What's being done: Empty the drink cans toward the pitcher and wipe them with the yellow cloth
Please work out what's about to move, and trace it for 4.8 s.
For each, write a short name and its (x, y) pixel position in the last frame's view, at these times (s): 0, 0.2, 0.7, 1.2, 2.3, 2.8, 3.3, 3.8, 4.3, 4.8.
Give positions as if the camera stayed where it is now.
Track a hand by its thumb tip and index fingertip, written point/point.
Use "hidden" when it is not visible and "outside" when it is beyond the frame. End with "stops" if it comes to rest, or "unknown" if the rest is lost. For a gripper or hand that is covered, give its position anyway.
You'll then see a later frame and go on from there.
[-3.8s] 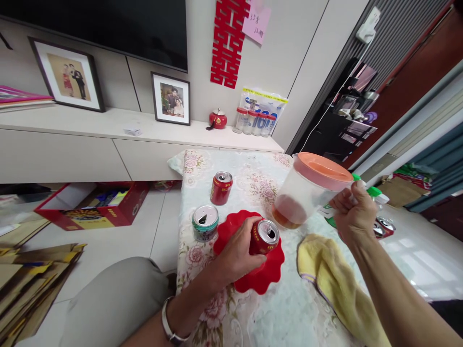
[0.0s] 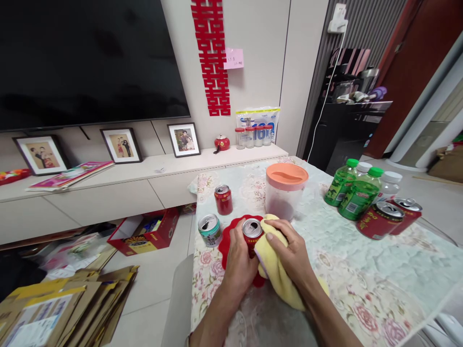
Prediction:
red drink can: (252, 236) (253, 237) (253, 240) (250, 236) (250, 237) (261, 247) (257, 242) (262, 247) (249, 227) (264, 249)
yellow cloth: (277, 265) (278, 270) (281, 275) (276, 268) (280, 265) (287, 273) (283, 275) (293, 290) (278, 275) (294, 291)
left hand: (260, 249)/(248, 221) (261, 251)/(251, 225) (257, 254)/(249, 226) (261, 242)/(250, 228) (263, 247)/(251, 222) (270, 252)/(261, 230) (265, 246)/(254, 222) (276, 256)/(258, 226) (269, 229)/(240, 212) (280, 251)/(258, 229)
right hand: (268, 232)/(263, 225) (269, 233)/(263, 230) (269, 236)/(260, 236) (267, 242)/(259, 236) (266, 248)/(259, 246) (276, 235)/(271, 236) (270, 249)/(266, 246) (276, 230)/(263, 230) (273, 244)/(269, 222) (280, 238)/(267, 225)

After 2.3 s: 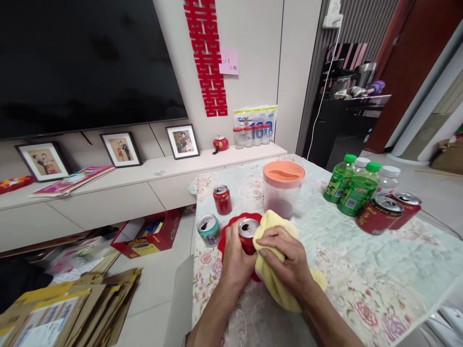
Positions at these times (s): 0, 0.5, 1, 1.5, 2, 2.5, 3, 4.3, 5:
red drink can: (248, 236) (259, 246) (255, 240) (259, 246) (246, 225) (260, 247) (269, 255) (256, 243) (275, 262)
yellow cloth: (275, 262) (282, 271) (278, 272) (288, 287) (273, 272) (287, 287) (295, 302) (282, 290) (302, 301)
left hand: (261, 245)/(249, 221) (269, 250)/(259, 228) (263, 245)/(252, 221) (273, 254)/(255, 225) (266, 227)/(237, 212) (276, 249)/(255, 227) (292, 269)/(266, 229) (277, 243)/(252, 223) (297, 275)/(281, 236)
right hand: (263, 246)/(256, 244) (273, 233)/(268, 234) (267, 247)/(263, 245) (273, 228)/(261, 228) (271, 242)/(267, 221) (277, 236)/(265, 223) (276, 226)/(269, 249) (283, 259)/(275, 238) (280, 227)/(272, 238)

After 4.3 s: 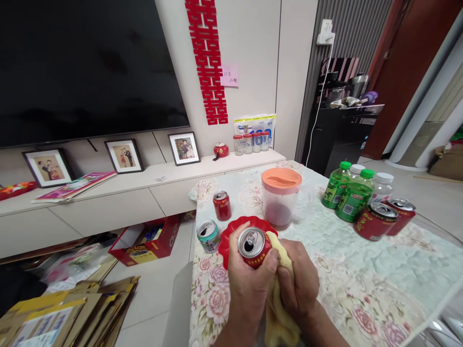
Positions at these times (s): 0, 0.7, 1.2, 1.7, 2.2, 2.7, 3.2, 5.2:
red drink can: (254, 248) (272, 266) (271, 264) (262, 253) (270, 260) (264, 255) (262, 250) (263, 254)
yellow cloth: (279, 294) (299, 306) (300, 304) (286, 300) (290, 298) (294, 304) (294, 306) hidden
left hand: (274, 247)/(250, 228) (293, 279)/(278, 240) (287, 284)/(271, 236) (282, 263)/(258, 236) (284, 269)/(270, 237) (281, 270)/(257, 231) (270, 261)/(254, 228) (277, 263)/(249, 236)
right hand: (280, 263)/(272, 243) (278, 232)/(270, 243) (278, 231)/(278, 247) (283, 243)/(274, 236) (292, 249)/(276, 235) (281, 231)/(265, 238) (280, 233)/(270, 247) unknown

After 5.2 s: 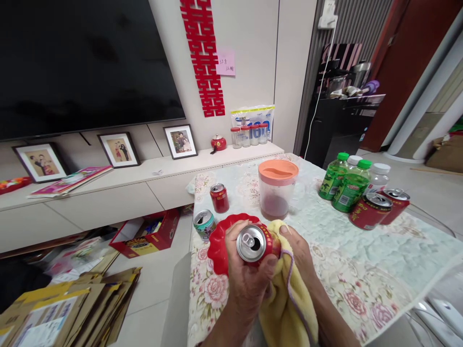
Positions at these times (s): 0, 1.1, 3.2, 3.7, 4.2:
red drink can: (258, 244) (261, 248) hidden hidden (396, 221)
red drink can: (219, 198) (219, 198) (219, 198) (219, 199) (233, 211)
yellow cloth: hidden (296, 278) (284, 260) stops
left hand: (271, 252)/(244, 227) (279, 258)/(256, 226) (196, 207)/(192, 197) (225, 193)/(221, 187) (240, 217)/(233, 199)

